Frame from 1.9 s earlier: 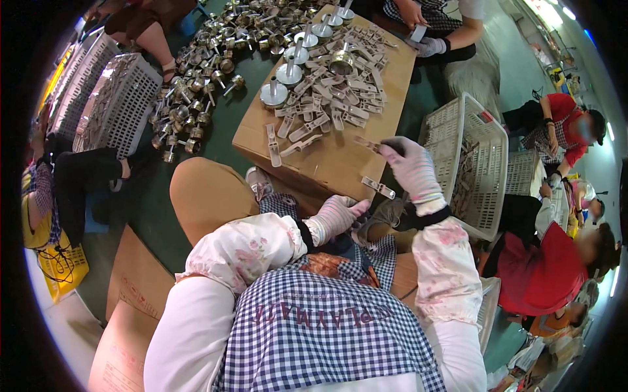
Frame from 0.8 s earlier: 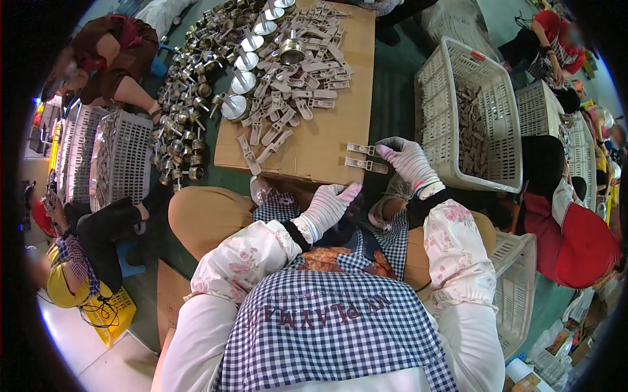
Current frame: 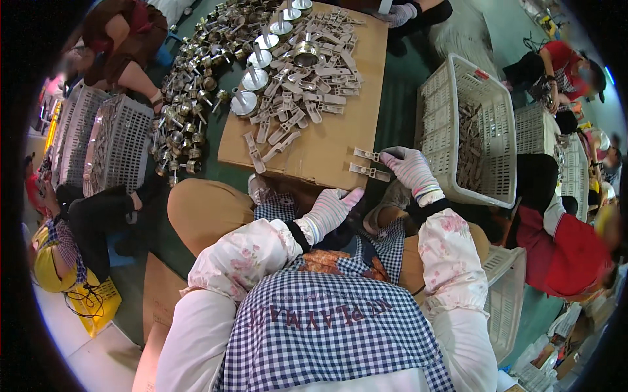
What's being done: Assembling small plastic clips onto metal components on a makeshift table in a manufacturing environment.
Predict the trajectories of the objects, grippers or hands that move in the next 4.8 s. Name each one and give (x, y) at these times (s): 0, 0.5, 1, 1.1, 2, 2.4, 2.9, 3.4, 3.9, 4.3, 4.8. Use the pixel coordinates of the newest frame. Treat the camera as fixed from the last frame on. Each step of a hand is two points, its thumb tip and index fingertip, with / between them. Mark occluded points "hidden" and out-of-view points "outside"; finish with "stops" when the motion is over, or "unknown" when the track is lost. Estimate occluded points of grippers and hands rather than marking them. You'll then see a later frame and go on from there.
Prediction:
grey plastic clip: hidden hidden hidden (316, 117) (394, 123) (370, 136) (368, 141) stops
left hand: (361, 191)/(356, 198) (364, 189)/(365, 204) (367, 189)/(368, 204) (367, 190)/(368, 205) (359, 193)/(357, 193) (357, 193)/(356, 203) (357, 193)/(355, 203) (358, 192)/(356, 203) (359, 191)/(360, 203) (360, 188)/(354, 207) (360, 188)/(363, 205)
right hand: (384, 155)/(386, 153) (341, 112)/(343, 108) (323, 122)/(316, 118) (324, 124)/(318, 119) (406, 128)/(404, 122) (383, 137)/(385, 138) (379, 142)/(382, 143) (379, 143)/(382, 144) (381, 141)/(382, 142) (385, 134)/(385, 133) (320, 126)/(330, 110)

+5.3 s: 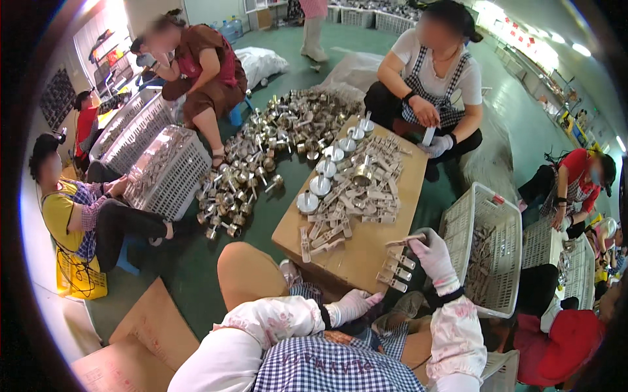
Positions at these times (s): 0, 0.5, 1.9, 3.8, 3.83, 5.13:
grey plastic clip: (404, 241) (419, 243) (399, 244) hidden hidden (405, 247)
grey plastic clip: (327, 247) (327, 247) (327, 247) (323, 239) (324, 238) (406, 219)
left hand: (378, 297)/(372, 304) (380, 294)/(372, 299) (380, 295)/(377, 303) (379, 307)/(385, 296) (380, 304)/(383, 300) (382, 296)/(366, 310)
right hand: (412, 241)/(414, 237) (426, 243)/(428, 232) (407, 245)/(408, 246) (326, 252)/(316, 241) (333, 249)/(321, 237) (414, 225)/(418, 222)

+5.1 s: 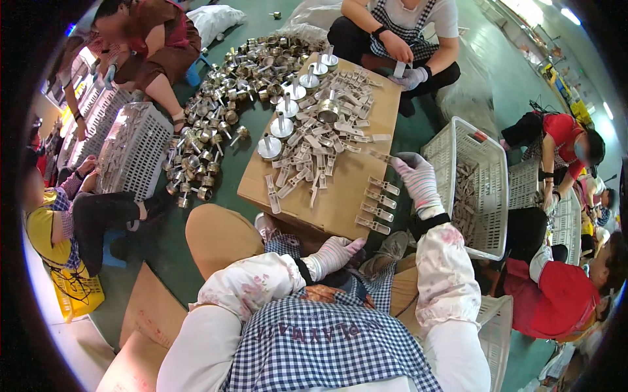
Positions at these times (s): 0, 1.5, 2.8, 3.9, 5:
grey plastic clip: (381, 155) (387, 172) stops
grey plastic clip: (376, 138) (376, 138) (372, 157) (384, 158) hidden
left hand: (363, 241)/(349, 257) (361, 243)/(353, 256) (355, 244)/(350, 254) (354, 243)/(351, 252) (365, 242)/(363, 253)
right hand: (391, 160)/(395, 158) (395, 150)/(398, 140) (387, 157)/(391, 156) (393, 159)/(395, 160) (353, 144)/(350, 130)

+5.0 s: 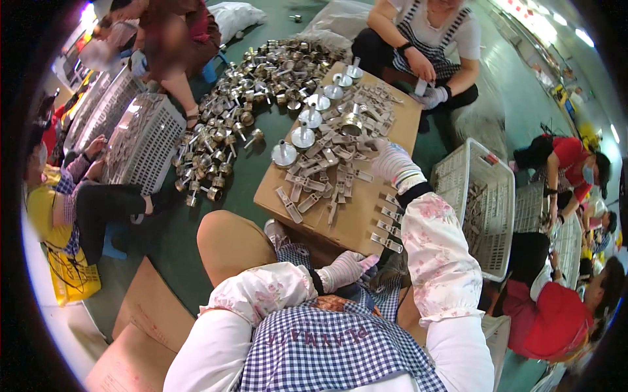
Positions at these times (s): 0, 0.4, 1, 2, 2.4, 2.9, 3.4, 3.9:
round metal component with stem: (351, 124) (359, 120) (363, 117) (384, 236) (380, 237) (379, 235) (383, 238) (387, 229)
left hand: (376, 257)/(372, 268) (383, 255)/(379, 267) (380, 258)/(382, 263) (374, 257)/(373, 260) (378, 253)/(370, 265) (371, 242)/(378, 250) (376, 255)/(368, 234) (382, 237)/(370, 218)
right hand: (373, 160)/(370, 146) (364, 125)/(364, 115) (356, 116)/(380, 114) (389, 247)/(393, 228) (384, 248)/(384, 231) (381, 245)/(379, 230) (386, 244)/(386, 229) (394, 234)/(389, 225)

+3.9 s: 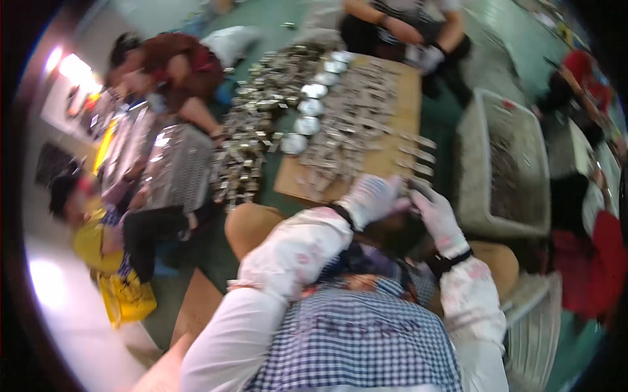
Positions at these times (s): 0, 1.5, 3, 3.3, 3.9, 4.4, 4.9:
round metal component with stem: (407, 192) (406, 171) hidden hidden hidden hidden hidden
left hand: (405, 201)/(390, 186) (402, 172)/(400, 155) (407, 167)/(402, 157) stops
right hand: (414, 195)/(409, 188) (405, 190)/(419, 166) (409, 183)/(415, 160) stops

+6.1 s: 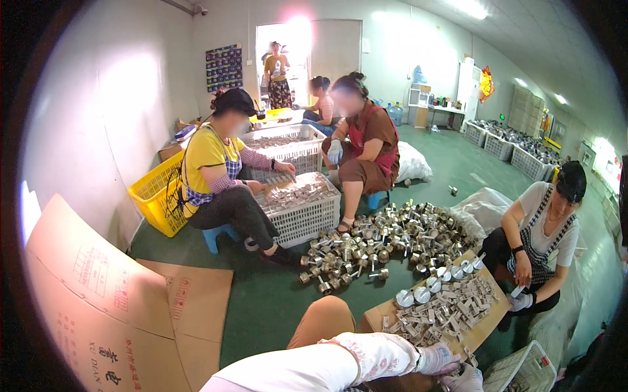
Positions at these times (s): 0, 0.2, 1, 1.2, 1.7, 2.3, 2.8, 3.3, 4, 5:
round metal component with stem: hidden hidden (462, 364) (456, 367) (457, 361) (452, 349) (464, 348) (478, 341) (475, 344) (455, 370)
left hand: (444, 369)/(449, 363) (446, 368)/(452, 363) (451, 361)/(445, 360) (454, 356)/(452, 352) (462, 347)/(457, 344) (461, 340)/(459, 337) (476, 336)/(470, 336) (473, 334)/(471, 331) (483, 335)/(473, 338) (460, 358)/(459, 353)
right hand: (443, 378)/(457, 366) (444, 378)/(459, 366) (476, 365)/(487, 359) (444, 381)/(475, 366) (448, 371)/(464, 367) (500, 343)/(505, 341) (457, 361)/(477, 349) (475, 344)/(485, 339) (464, 357)/(486, 339) (445, 382)/(472, 360)

